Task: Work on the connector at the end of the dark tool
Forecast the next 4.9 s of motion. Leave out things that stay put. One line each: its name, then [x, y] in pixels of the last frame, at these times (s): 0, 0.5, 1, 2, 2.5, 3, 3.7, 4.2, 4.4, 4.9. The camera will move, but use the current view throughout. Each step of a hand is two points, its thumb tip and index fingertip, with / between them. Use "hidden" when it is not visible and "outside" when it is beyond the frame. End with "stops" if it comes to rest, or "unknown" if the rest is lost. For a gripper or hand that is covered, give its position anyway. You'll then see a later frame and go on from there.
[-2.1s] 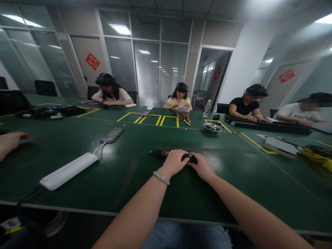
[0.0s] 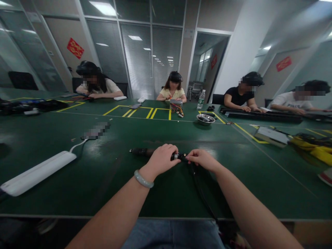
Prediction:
left hand: [181, 160]/[177, 155] [182, 158]/[182, 155] stops

